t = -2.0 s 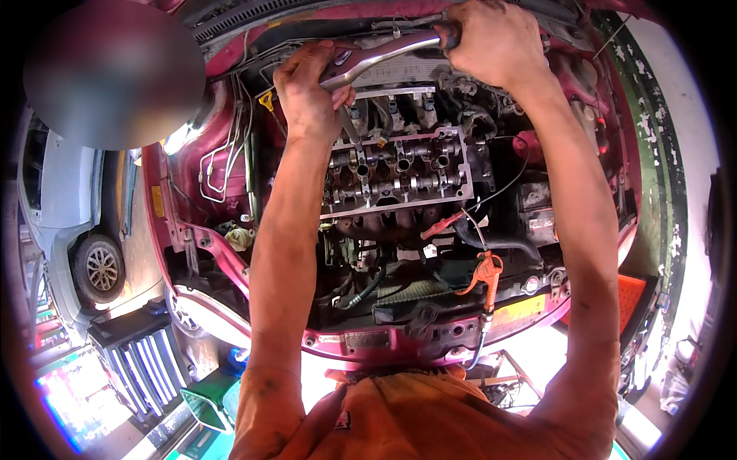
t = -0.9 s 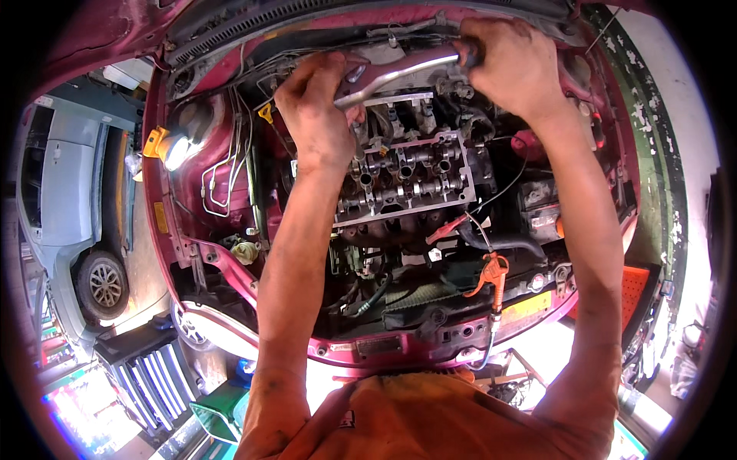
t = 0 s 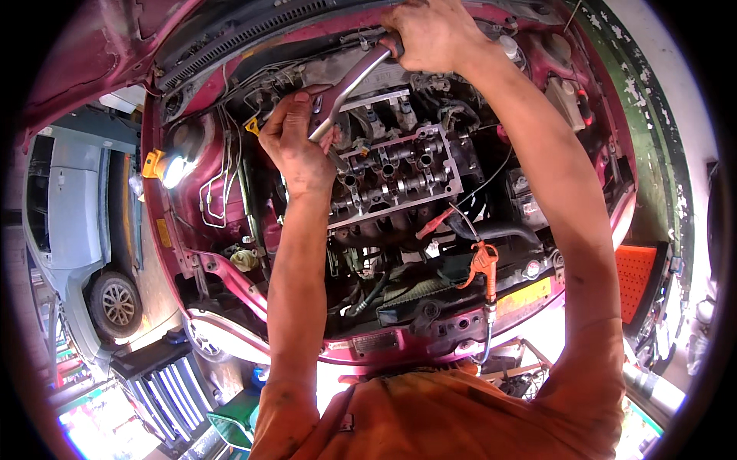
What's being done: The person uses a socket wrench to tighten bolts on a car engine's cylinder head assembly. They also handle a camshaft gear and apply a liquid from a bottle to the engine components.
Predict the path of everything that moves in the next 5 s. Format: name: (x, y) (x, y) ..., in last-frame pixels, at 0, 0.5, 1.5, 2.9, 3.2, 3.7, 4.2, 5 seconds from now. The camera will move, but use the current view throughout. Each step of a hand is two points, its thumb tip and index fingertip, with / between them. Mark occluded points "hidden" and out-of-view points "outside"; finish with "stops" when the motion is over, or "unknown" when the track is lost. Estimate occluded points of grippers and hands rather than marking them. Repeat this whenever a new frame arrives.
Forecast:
large chrome ratchet socket wrench: (362, 69) (365, 70) (394, 117) (361, 106) (331, 88) (317, 93) (320, 103) (352, 88)
left hand: (294, 93)/(313, 92) (297, 94)/(312, 91) (319, 135)/(338, 128) (288, 128)/(317, 128) (317, 134)/(324, 117) (273, 138)/(299, 123) (270, 138)/(297, 150) (298, 144)/(315, 124)
right hand: (394, 41)/(401, 35) (399, 45)/(403, 35) (428, 90)/(439, 75) (408, 78)/(423, 69) (331, 45)/(324, 29) (334, 52)/(334, 41) (348, 42)/(348, 32) (361, 45)/(357, 35)

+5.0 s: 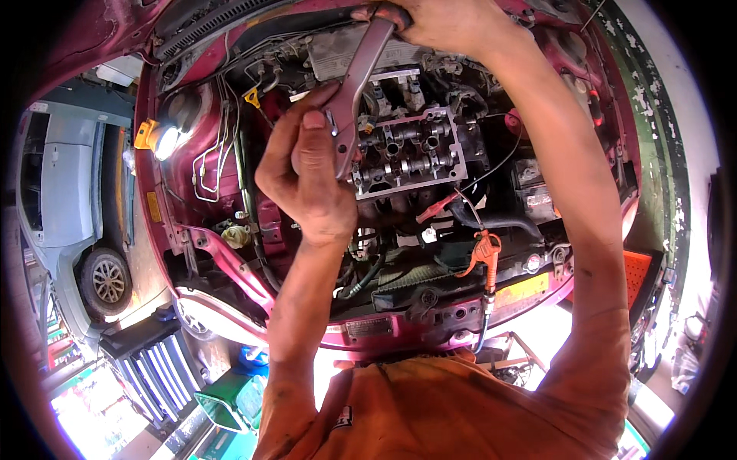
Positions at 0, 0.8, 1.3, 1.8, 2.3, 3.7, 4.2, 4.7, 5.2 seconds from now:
large chrome ratchet socket wrench: (367, 55) (404, 103) (386, 84) (390, 85) (396, 89) (368, 62) (358, 50) (350, 51) (433, 15)
left hand: (304, 110)/(323, 90) (328, 117)/(355, 109) (320, 119)/(337, 103) (311, 107)/(329, 117) (311, 106)/(332, 115) (295, 103)/(318, 94) (276, 99)/(297, 96) (282, 99)/(295, 89) (348, 19)/(373, 21)
right hand: (379, 14)/(376, 2) (446, 75)/(454, 63) (421, 50)/(414, 27) (440, 62)/(449, 52) (446, 66)/(454, 53) (409, 30)/(402, 16) (390, 23)/(402, 10) (384, 17)/(385, 3) (468, 2)/outside

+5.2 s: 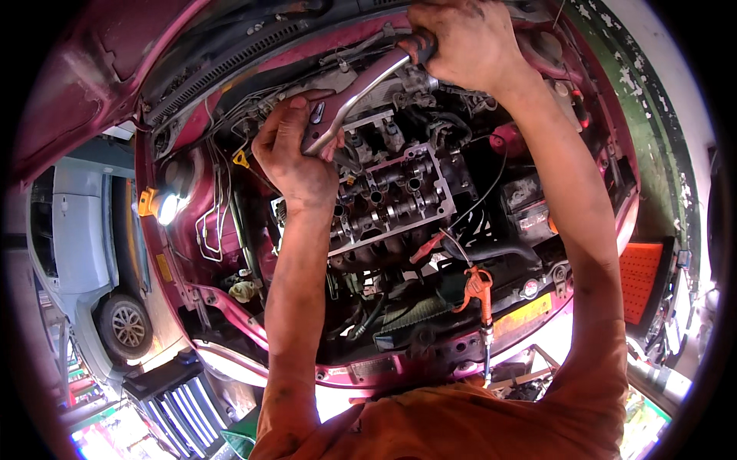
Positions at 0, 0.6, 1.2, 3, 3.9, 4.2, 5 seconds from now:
large chrome ratchet socket wrench: (375, 71) (404, 92) (384, 72) (432, 120) (430, 156) (419, 131) (419, 96)
left hand: (290, 102)/(316, 96) (328, 103)/(349, 93) (310, 99)/(331, 106) (354, 102)/(381, 112) (347, 114)/(374, 126) (339, 114)/(357, 112) (341, 96)/(354, 106)
right hand: (412, 43)/(420, 26) (447, 62)/(449, 50) (425, 42)/(433, 33) (486, 112)/(497, 108) (495, 187)/(509, 164) (500, 153)/(485, 123) (471, 79)/(472, 67)

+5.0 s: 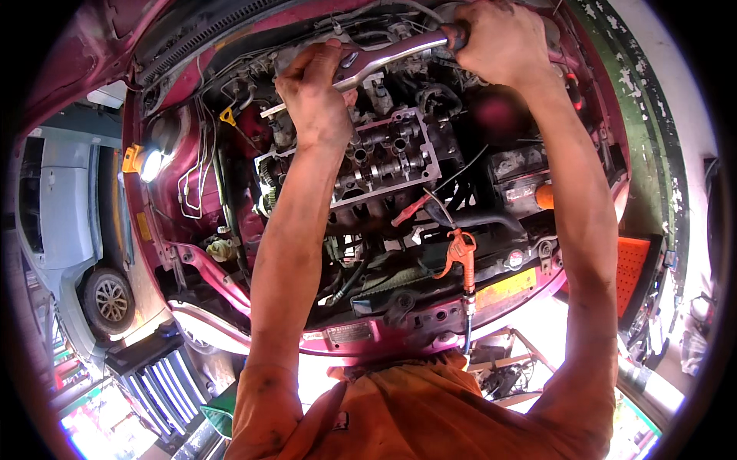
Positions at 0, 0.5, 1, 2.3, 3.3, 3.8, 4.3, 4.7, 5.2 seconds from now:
large chrome ratchet socket wrench: (408, 47) (414, 54) (417, 64) (366, 53) (390, 61) (403, 57) (413, 84) (429, 110) (383, 67)
left hand: (330, 41)/(342, 52) (331, 41)/(344, 48) (299, 59)/(331, 65) (355, 81)/(361, 75) (317, 69)/(346, 72) (324, 76)/(343, 78) (327, 91)/(352, 96) (351, 109)/(370, 111) (351, 107)/(356, 96)
right hand: (461, 37)/(463, 28) (468, 44)/(473, 37) (476, 41)/(488, 34) (381, 17)/outside (437, 25)/(440, 14) (440, 25)/(438, 9) (449, 55)/(459, 43) (477, 92)/(492, 77) (395, 15)/outside

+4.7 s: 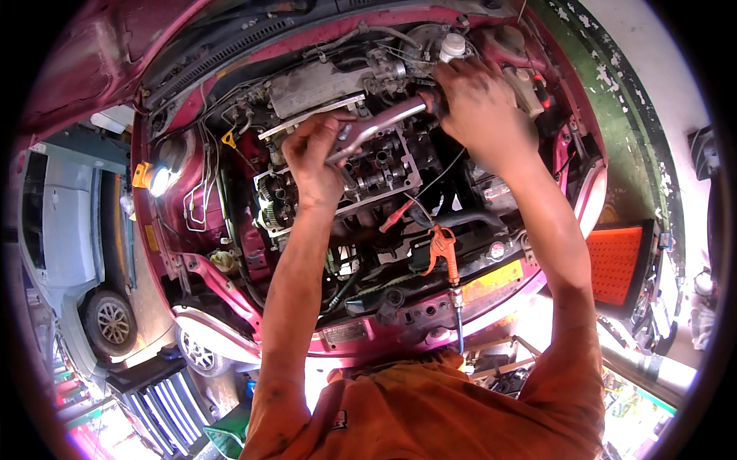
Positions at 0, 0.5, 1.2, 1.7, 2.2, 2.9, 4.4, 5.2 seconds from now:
large chrome ratchet socket wrench: (394, 115) (356, 84) (383, 90) (395, 95) (378, 79) (365, 76) (365, 65) (447, 88)
left hand: (331, 118)/(346, 120) (331, 117)/(336, 109) (320, 115)/(334, 108) (334, 124)/(336, 114) (310, 95)/(330, 89) (320, 96)/(329, 93) (316, 93)/(330, 83) (394, 89)/(405, 87)
right hand: (434, 96)/(446, 82) (364, 41)/(367, 28) (413, 64)/(422, 58) (430, 68)/(440, 63) (425, 57)/(431, 49) (387, 45)/(395, 31) (386, 36)/(384, 21) (484, 66)/(488, 56)

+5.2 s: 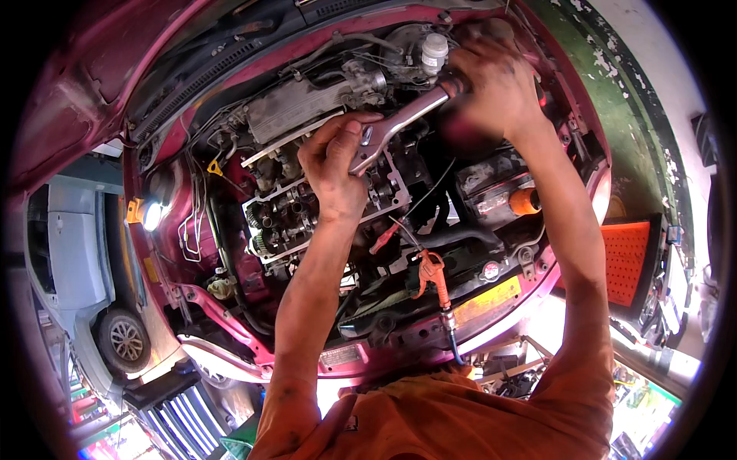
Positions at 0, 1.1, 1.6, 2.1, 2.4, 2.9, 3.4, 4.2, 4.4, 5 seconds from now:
large chrome ratchet socket wrench: (415, 110) (395, 86) (401, 88) (397, 76) (407, 83) (417, 130) (398, 114) (418, 117) (420, 118) (394, 68)
left hand: (350, 124)/(366, 116) (339, 112)/(353, 106) (340, 112)/(352, 105) (332, 100)/(351, 91) (335, 105)/(356, 98) (356, 144)/(372, 138) (357, 145)/(362, 138) (360, 138)/(378, 140) (362, 138)/(378, 140) (320, 85)/(342, 81)
right hand: (458, 76)/(462, 64) (421, 57)/(424, 47) (431, 61)/(434, 53) (432, 45)/(434, 40) (445, 53)/(436, 41) (464, 111)/(463, 92) (421, 69)/(417, 52) (445, 83)/(451, 71) (447, 85)/(454, 72) (435, 36)/(439, 28)

